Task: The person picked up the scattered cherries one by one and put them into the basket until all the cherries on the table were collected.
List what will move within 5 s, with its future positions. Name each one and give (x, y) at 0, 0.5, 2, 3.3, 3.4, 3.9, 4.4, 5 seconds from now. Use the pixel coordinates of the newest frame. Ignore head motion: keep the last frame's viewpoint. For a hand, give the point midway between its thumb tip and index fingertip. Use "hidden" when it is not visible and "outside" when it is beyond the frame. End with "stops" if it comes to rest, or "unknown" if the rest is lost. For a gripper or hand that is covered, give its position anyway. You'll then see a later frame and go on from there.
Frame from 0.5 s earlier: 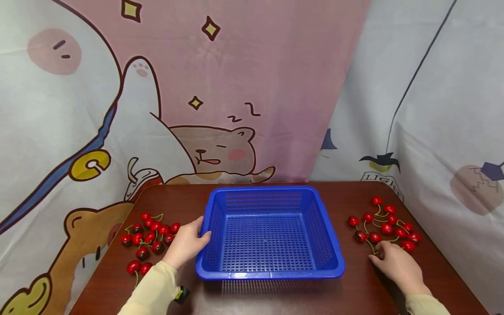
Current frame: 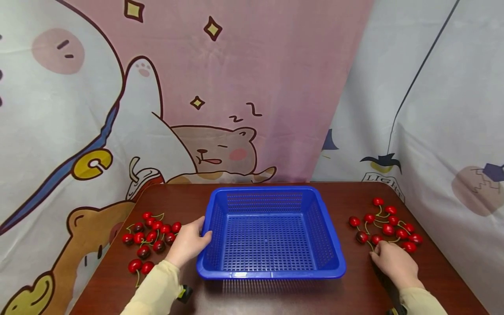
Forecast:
cherry pair, one red and one dark: (369, 239) (368, 240) (295, 198) (281, 220) (282, 221) (287, 227) stops
right hand: (379, 257) (389, 259) (316, 204) (297, 221) (298, 221) (296, 215) (317, 196) (355, 212)

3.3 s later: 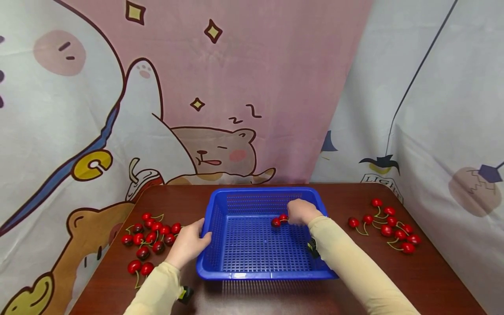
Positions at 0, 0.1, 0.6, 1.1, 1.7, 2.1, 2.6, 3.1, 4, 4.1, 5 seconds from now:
cherry pair, one red and one dark: (280, 220) (281, 222) (287, 228) stops
red cherry pair with spread stems: (361, 221) (361, 221) (361, 221) (361, 221) (361, 221) (361, 221) (361, 221) (361, 222) (362, 223) (362, 222) (354, 209)
right hand: (297, 222) (297, 222) (296, 216) (316, 196) (354, 213) (365, 229) (367, 236) (369, 237) (372, 236) (372, 236) (371, 214)

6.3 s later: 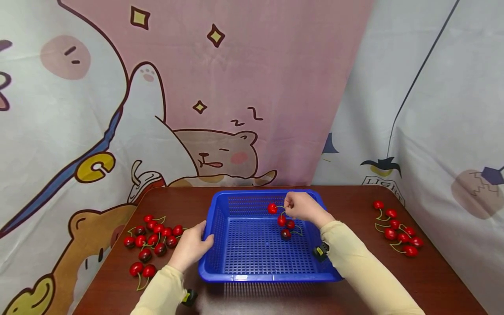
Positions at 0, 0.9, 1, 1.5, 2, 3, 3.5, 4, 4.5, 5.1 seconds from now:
left hand: (212, 229) (212, 229) (212, 229) (212, 229) (212, 229) (186, 218) (193, 227) (190, 230) (190, 231) (190, 224)
right hand: (292, 210) (290, 215) (290, 214) (306, 202) (324, 207) (325, 223) stops

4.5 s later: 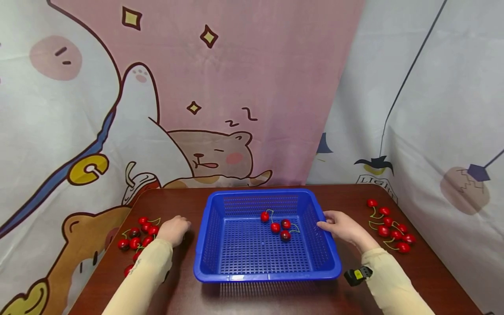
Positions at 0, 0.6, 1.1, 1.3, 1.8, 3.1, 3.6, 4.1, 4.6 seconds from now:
red and deep-red cherry pair: hidden (179, 234) (205, 209) (221, 214) (242, 222) (239, 242) stops
left hand: (185, 233) (185, 225) (208, 200) (225, 204) (247, 213) (229, 192) (182, 189) (163, 211) (147, 235)

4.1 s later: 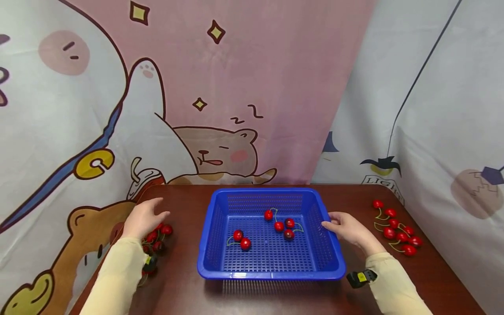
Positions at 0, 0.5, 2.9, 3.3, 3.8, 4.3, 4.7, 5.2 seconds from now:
bright red cherry pair: (143, 271) (143, 271) hidden (155, 224) (187, 191) (236, 193) (250, 204) (251, 218)
left hand: (167, 208) (151, 230) unknown

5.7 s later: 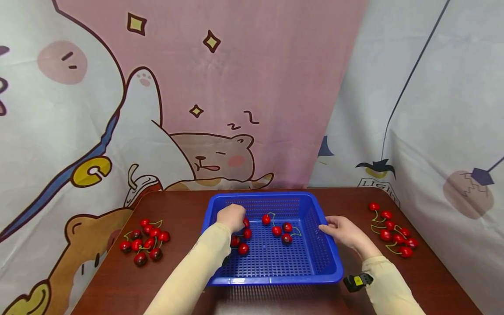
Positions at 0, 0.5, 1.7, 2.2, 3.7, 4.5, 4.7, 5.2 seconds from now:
bright red cherry pair: (402, 246) (402, 246) (402, 246) hidden hidden (356, 228) (342, 216) (293, 218)
left hand: (244, 225) (237, 210) (209, 217) (210, 228) (214, 232) stops
right hand: (322, 227) (323, 227) (350, 216) (372, 226) (391, 251) (364, 224) (352, 212) (301, 211)

